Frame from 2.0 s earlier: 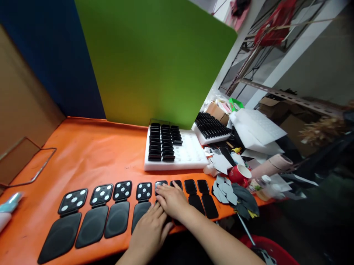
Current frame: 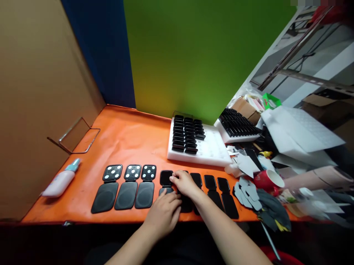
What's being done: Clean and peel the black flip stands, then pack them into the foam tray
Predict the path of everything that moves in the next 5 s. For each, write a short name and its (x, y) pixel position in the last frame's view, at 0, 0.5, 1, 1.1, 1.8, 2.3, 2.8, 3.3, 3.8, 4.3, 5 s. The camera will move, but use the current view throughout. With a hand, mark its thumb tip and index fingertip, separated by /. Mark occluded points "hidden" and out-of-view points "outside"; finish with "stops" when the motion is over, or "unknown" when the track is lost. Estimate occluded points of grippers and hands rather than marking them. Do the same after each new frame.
white foam tray of black stands: (197, 144) (197, 144) (197, 144) (197, 144) (197, 144) (198, 144) (195, 141) (189, 136) stops
black flip stand: (166, 188) (166, 188) (167, 188) (167, 189) (166, 188) (166, 184) (166, 184) (166, 184) (166, 184) (167, 190) (173, 194)
left hand: (178, 207)/(185, 203) (178, 207)/(184, 204) (178, 206)/(184, 205) (178, 206)/(184, 205) (179, 207)/(185, 206) (168, 138)/(166, 137) (171, 135)/(170, 133) (167, 127)/(168, 125) (157, 159)/(159, 154) (168, 217)/(174, 197) (176, 208)/(176, 184)
right hand: (171, 177)/(174, 182) (171, 177)/(175, 181) (171, 176)/(175, 180) (170, 176)/(175, 180) (172, 174)/(177, 175) (223, 138)/(221, 140) unknown

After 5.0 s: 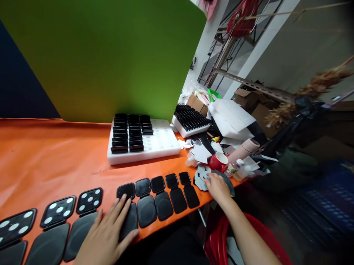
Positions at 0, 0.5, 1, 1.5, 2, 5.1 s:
black flip stand: (84, 221) (86, 221) (93, 221) (91, 221) (91, 221) (91, 228)
black square insert: hidden hidden (147, 197) (96, 203) (96, 203) (99, 201)
left hand: (131, 232)/(129, 203) (106, 252)/(105, 220) (99, 236)/(110, 216) stops
right hand: (205, 180)/(205, 176) (208, 180)/(209, 178) (157, 192)/(157, 194) (106, 197)/(107, 202) (104, 200)/(109, 204) (165, 199)/(164, 196)

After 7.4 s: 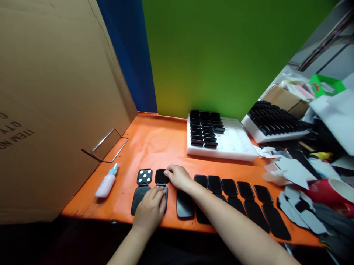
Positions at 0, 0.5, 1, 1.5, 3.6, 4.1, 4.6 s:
black flip stand: (142, 191) (142, 191) (142, 191) (142, 191) hidden (209, 216) (211, 218)
black square insert: (162, 176) (162, 176) (162, 176) (162, 176) (170, 177) stops
black square insert: hidden hidden hidden hidden (265, 201) (209, 206) (211, 207)
right hand: (166, 172)/(166, 175) (166, 172)/(166, 175) (165, 172)/(167, 174) (162, 172)/(170, 167) (278, 206)/(274, 209) (218, 205)/(219, 213) (219, 206)/(222, 214)

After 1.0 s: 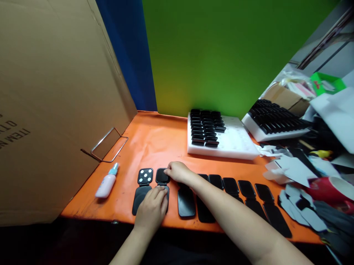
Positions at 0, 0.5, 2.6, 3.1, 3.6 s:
black flip stand: (143, 190) (143, 190) hidden (212, 215) (214, 217)
black square insert: (163, 175) (163, 176) (172, 176) stops
black square insert: hidden hidden (267, 199) (211, 205) (213, 206)
right hand: (165, 171)/(168, 173) (163, 171)/(170, 166) (280, 204)/(276, 207) (221, 204)/(222, 212) (222, 205)/(225, 213)

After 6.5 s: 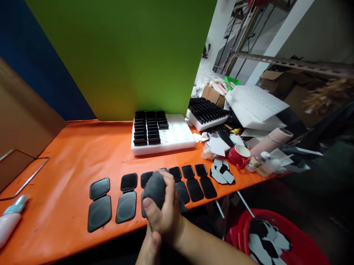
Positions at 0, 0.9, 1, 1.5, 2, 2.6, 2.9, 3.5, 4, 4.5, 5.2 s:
black flip stand: (155, 213) (38, 261) (32, 254) (49, 242) (63, 231) (70, 227) (70, 227) (70, 226) (136, 220) (138, 213) (136, 211)
gray and yellow cloth: (155, 189) (69, 199) (64, 216) (66, 207) (114, 196) (136, 205) (145, 204) (162, 201) (168, 182) (190, 175) (180, 154)
black square insert: (110, 209) (12, 254) (11, 249) (33, 233) (51, 220) (60, 213) (60, 213) (59, 215) (137, 213) (138, 200) (135, 201)
left hand: (156, 228)/(162, 206) (33, 239)/(34, 223) (18, 237)/(21, 221) (32, 232)/(39, 214) (50, 217)/(57, 202) (59, 211)/(66, 197) (60, 211)/(68, 198) (59, 212)/(72, 198) (145, 213)/(145, 200) (143, 200)/(144, 187) (141, 203)/(138, 189)
right hand: (149, 202)/(161, 173) (80, 199)/(89, 182) (71, 235)/(77, 205) (76, 221)/(83, 205) (115, 223)/(119, 196) (142, 227)/(140, 208) (154, 210)/(148, 199) (175, 200)/(170, 195) (173, 196)/(173, 191) (191, 190)/(194, 179) (184, 160)/(184, 151)

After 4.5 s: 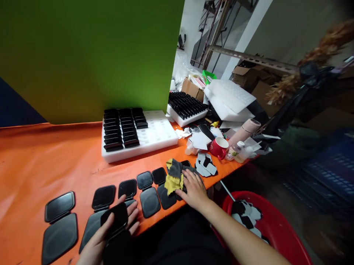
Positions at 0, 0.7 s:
gray and yellow cloth: (175, 176) (162, 157)
left hand: (121, 218)/(123, 201) (118, 222)/(115, 204)
right hand: (177, 191)/(179, 179) (167, 162)/(166, 152)

